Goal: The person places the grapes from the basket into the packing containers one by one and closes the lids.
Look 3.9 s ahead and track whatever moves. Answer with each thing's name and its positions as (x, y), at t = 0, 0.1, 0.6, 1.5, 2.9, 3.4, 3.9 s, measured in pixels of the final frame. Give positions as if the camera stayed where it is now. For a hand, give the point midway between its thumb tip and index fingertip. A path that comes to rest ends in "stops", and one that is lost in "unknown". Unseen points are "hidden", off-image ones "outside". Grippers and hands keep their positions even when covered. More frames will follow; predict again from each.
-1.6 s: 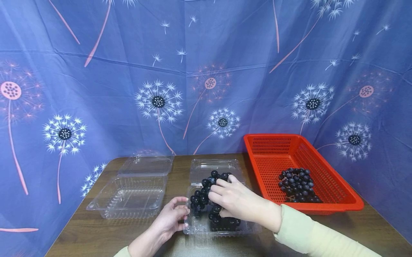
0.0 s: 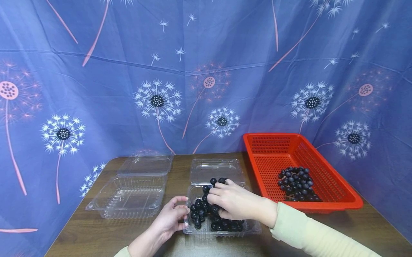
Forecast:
right hand: (222, 209) (221, 210) (217, 216) (220, 206) (217, 219) (221, 216) (222, 193)

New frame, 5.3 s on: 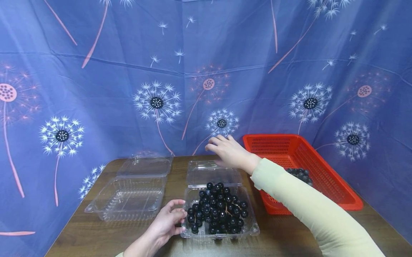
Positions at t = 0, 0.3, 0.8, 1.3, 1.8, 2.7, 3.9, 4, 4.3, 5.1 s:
bunch of black grapes: (218, 210) (218, 210) (213, 212) (210, 213) (208, 215) stops
clear plastic clamshell container: (218, 202) (217, 202) (213, 203) (210, 205) (209, 206) (208, 207) (208, 205) (208, 205) (208, 203) (208, 200)
left hand: (189, 211) (189, 211) (185, 213) (180, 215) stops
right hand: (214, 157) (211, 156) (208, 156) (210, 160) (217, 165) (218, 169) (218, 160) (218, 160) (219, 157) (220, 151)

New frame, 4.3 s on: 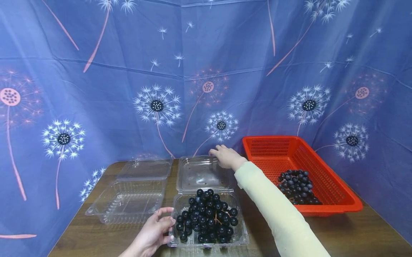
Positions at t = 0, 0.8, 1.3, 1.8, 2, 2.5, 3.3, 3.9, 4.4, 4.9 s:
bunch of black grapes: (207, 218) (208, 217) (211, 217) (214, 214) (215, 213) (216, 210) (216, 205) stops
clear plastic clamshell container: (208, 205) (208, 202) (211, 200) (214, 197) (215, 196) (215, 193) (215, 192) (215, 194) (215, 196) (215, 198)
left hand: (178, 218) (179, 217) (182, 215) (185, 212) (186, 212) (187, 210) (188, 207) stops
right hand: (219, 159) (219, 153) (222, 149) (226, 145) (227, 144) (228, 143) (228, 146) (232, 155) (231, 161) (233, 167)

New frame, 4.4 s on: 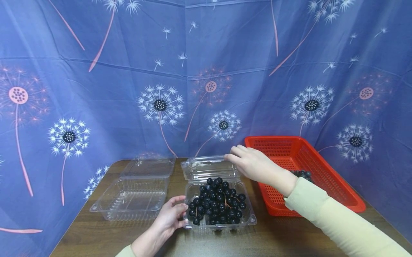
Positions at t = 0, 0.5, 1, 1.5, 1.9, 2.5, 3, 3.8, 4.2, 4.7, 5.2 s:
left hand: (190, 204) (190, 203) (189, 203) (189, 204) (189, 204) (186, 201) (188, 206) (188, 215) (188, 217) (188, 218) (189, 220)
right hand: (233, 160) (235, 166) (237, 177) (239, 189) (239, 201) (239, 209) (239, 215) (240, 223) (241, 226) (242, 228) (242, 225)

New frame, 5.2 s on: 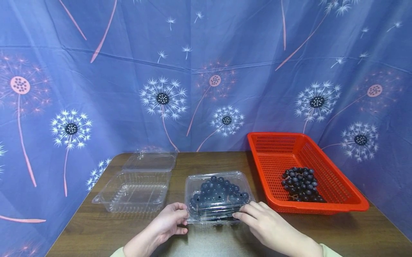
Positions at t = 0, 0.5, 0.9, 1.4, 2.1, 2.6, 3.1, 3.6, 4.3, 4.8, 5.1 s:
right hand: (244, 221) (246, 221) (246, 220) (247, 219) (256, 218) (259, 220) (257, 218) (256, 209) (251, 208) stops

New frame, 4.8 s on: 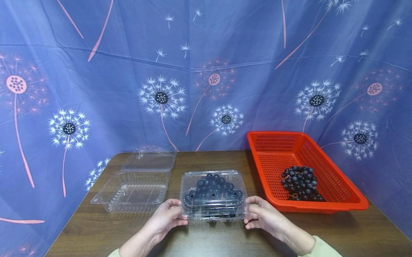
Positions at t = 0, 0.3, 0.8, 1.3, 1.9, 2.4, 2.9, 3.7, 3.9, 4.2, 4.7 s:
bunch of black grapes: (214, 194) (214, 194) (214, 194) (214, 194) (214, 194) (214, 194) (214, 194) (216, 194) (216, 193) (217, 188) (216, 184)
clear plastic clamshell container: (214, 196) (215, 196) (214, 196) (214, 197) (215, 197) (215, 197) (215, 197) (215, 196) (216, 194) (217, 189) (216, 186)
left hand: (186, 210) (186, 210) (186, 211) (186, 213) (187, 213) (187, 213) (188, 216) (189, 213) (190, 210) (191, 206) (193, 204)
right hand: (251, 209) (251, 210) (251, 211) (251, 212) (251, 212) (251, 212) (251, 218) (251, 218) (251, 215) (251, 209) (249, 202)

